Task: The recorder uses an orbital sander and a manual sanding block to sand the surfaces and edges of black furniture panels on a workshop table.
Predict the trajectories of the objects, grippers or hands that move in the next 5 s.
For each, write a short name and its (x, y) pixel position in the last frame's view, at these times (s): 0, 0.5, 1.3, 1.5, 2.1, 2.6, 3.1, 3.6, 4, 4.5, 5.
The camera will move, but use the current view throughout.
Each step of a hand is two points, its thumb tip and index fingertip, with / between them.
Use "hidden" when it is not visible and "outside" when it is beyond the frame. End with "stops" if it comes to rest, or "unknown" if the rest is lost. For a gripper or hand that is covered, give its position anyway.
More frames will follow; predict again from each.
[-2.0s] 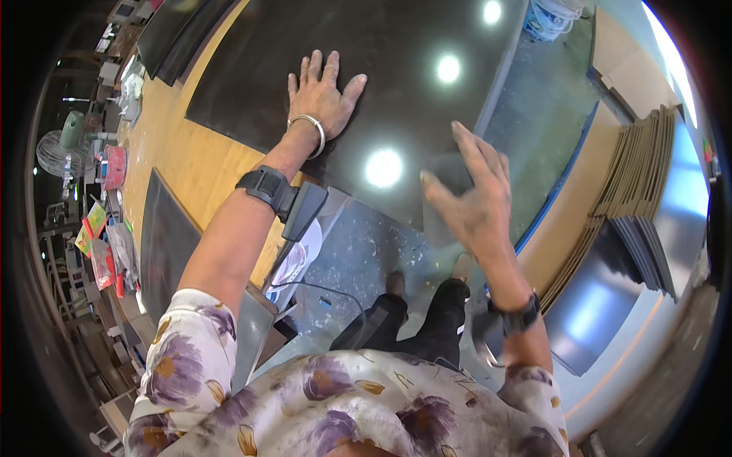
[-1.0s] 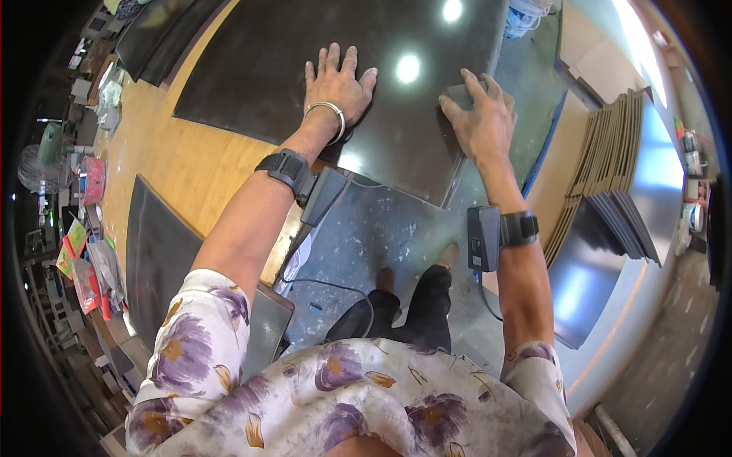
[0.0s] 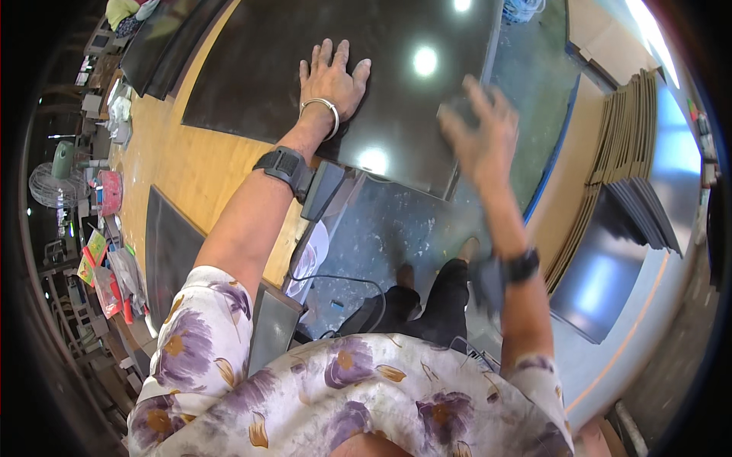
gray sanding block: (462, 118) (466, 120) (465, 115) (447, 190) (474, 85) (401, 296) (474, 188) (499, 35) (493, 93) (484, 123) (489, 112)
right hand: (445, 119)/(468, 83) (447, 129)/(473, 91) (448, 118)/(478, 87) (432, 184)/(465, 150) (471, 73)/(484, 60) (393, 294)/(401, 261) (489, 182)/(481, 157) (494, 28)/(505, 33) (481, 86)/(503, 74) (474, 115)/(490, 103) (479, 105)/(496, 93)

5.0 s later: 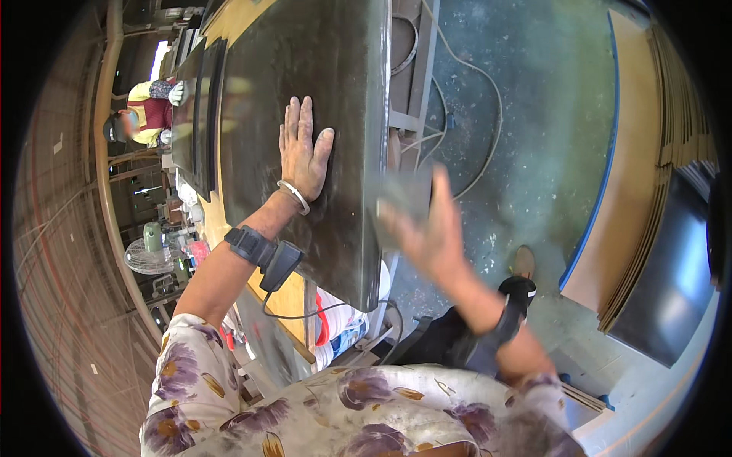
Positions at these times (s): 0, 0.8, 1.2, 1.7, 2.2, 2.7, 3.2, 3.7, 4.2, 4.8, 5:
gray sanding block: (403, 206) (406, 204) (398, 180) (369, 244) (368, 275) (362, 283) (351, 309) (331, 293) (336, 292) (345, 307) (346, 273)
right hand: (381, 208)/(417, 165) (386, 216)/(421, 177) (380, 189)/(420, 162) (356, 249)/(386, 224) (351, 279)/(384, 256) (346, 280)/(378, 259) (338, 321)/(357, 293) (330, 288)/(331, 269) (339, 305)/(344, 282) (350, 312)/(350, 297) (356, 282)/(359, 265)

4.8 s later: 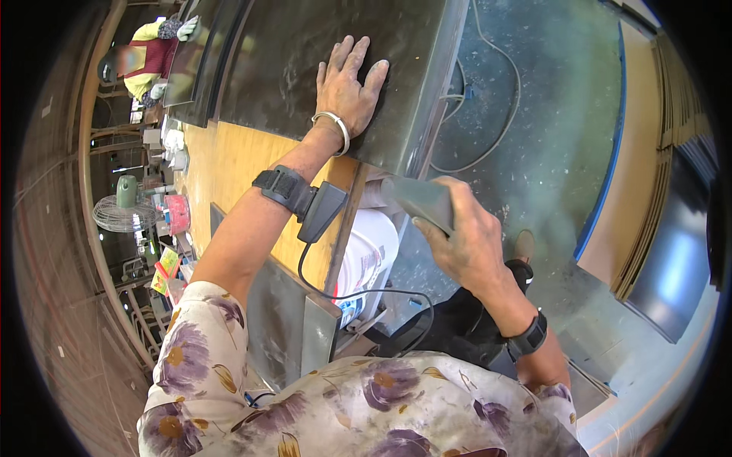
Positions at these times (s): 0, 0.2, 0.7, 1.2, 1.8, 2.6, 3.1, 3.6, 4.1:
gray sanding block: (421, 203) (427, 152) (440, 125) (427, 146) (425, 210) (450, 127) (474, 9) outside (468, 79)
left hand: (384, 65)/(365, 39) (387, 66)/(367, 38) (393, 64)/(370, 37) (394, 64)/(371, 38) (381, 63)/(363, 36) (378, 64)/(359, 36) (373, 70)/(358, 38) (372, 86)/(357, 46) outside
right hand: (420, 218)/(438, 180) (434, 172)/(455, 133) (428, 138)/(455, 99) (419, 155)/(441, 106) (419, 212)/(454, 188) (437, 118)/(467, 105) (462, 5)/(491, 4) outside (452, 76)/(486, 66)

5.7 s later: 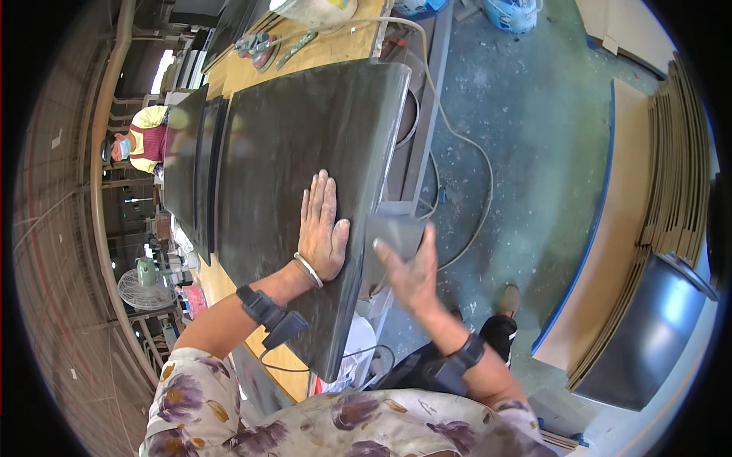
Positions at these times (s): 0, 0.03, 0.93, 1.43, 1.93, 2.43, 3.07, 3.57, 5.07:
gray sanding block: (393, 246) (400, 223) (387, 266) (378, 276) (361, 269) (366, 268) (393, 184) (371, 107) (378, 218)
right hand: (383, 225)/(415, 195) (388, 202)/(419, 174) (376, 250)/(403, 227) (368, 260)/(404, 228) (363, 262)/(381, 227) (369, 262)/(386, 232) (380, 200)/(412, 167) (363, 130)/(383, 78) (364, 213)/(402, 185)

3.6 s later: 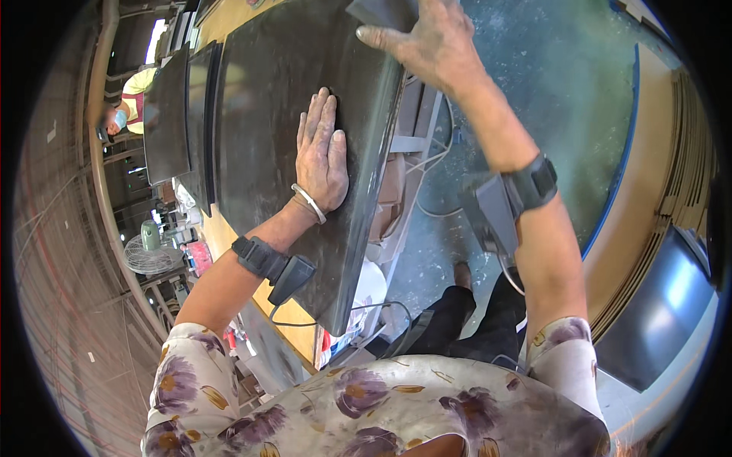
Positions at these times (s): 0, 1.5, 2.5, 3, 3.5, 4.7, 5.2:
gray sanding block: (383, 14) (395, 139) (387, 215) (394, 193) (378, 226) (439, 14) (436, 8)
right hand: (374, 40)/outside (378, 132)/(423, 100) (378, 191)/(412, 162) (382, 176)/(416, 149) (370, 216)/(397, 187) outside outside

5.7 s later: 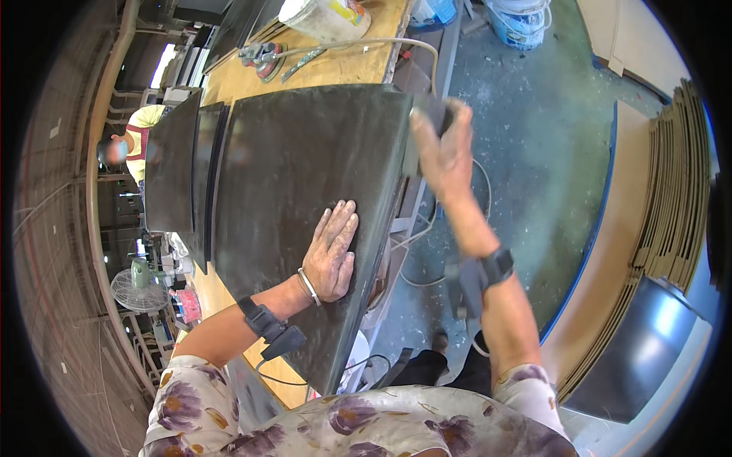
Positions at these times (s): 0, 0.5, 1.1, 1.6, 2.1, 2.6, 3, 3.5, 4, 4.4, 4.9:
gray sanding block: (423, 130) (429, 127) (407, 203) (419, 156) (420, 140) (425, 123) (416, 90) (412, 136) (432, 325) (417, 375) (443, 354)
left hand: (347, 254)/(355, 214) (350, 252)/(357, 211) (379, 143)/(361, 103) (370, 147)/(356, 103) (371, 145)/(356, 101) (371, 143)/(356, 101) (371, 146)/(356, 104) (368, 141)/(356, 102) (388, 227)/(356, 173) (363, 322)/(334, 287) (388, 206)/(356, 158)
right hand: (412, 123)/(451, 103) (421, 111)/(446, 102) (408, 193)/(427, 175) (416, 135)/(434, 126) (412, 134)/(431, 125) (418, 120)/(440, 106) (406, 87)/(430, 76) (397, 132)/(431, 109) (421, 331)/(443, 303) (409, 377)/(432, 354) (445, 346)/(450, 334)

